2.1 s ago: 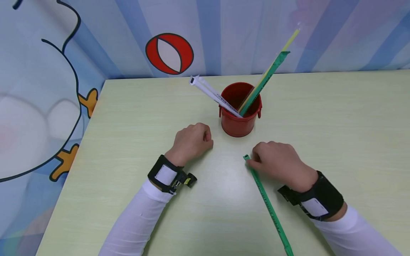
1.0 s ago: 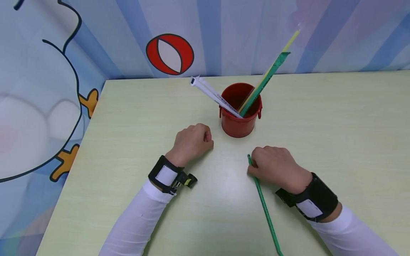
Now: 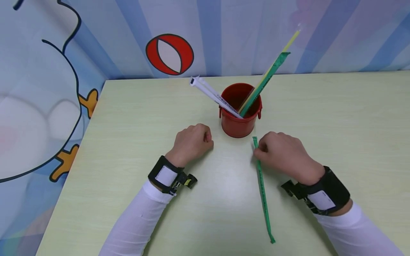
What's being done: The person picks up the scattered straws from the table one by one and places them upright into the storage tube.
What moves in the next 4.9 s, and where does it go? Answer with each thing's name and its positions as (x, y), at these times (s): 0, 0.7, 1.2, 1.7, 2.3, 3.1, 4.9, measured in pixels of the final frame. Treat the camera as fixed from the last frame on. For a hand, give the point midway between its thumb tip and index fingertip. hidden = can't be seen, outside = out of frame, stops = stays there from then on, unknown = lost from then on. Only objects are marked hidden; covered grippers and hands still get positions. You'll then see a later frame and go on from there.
green paper-wrapped straw: (262, 190) (268, 166) (271, 154) (275, 142) (283, 122) (284, 100) (295, 60)
right hand: (256, 153) (270, 135) (275, 124) (283, 112) (293, 94) (297, 76) (316, 39)

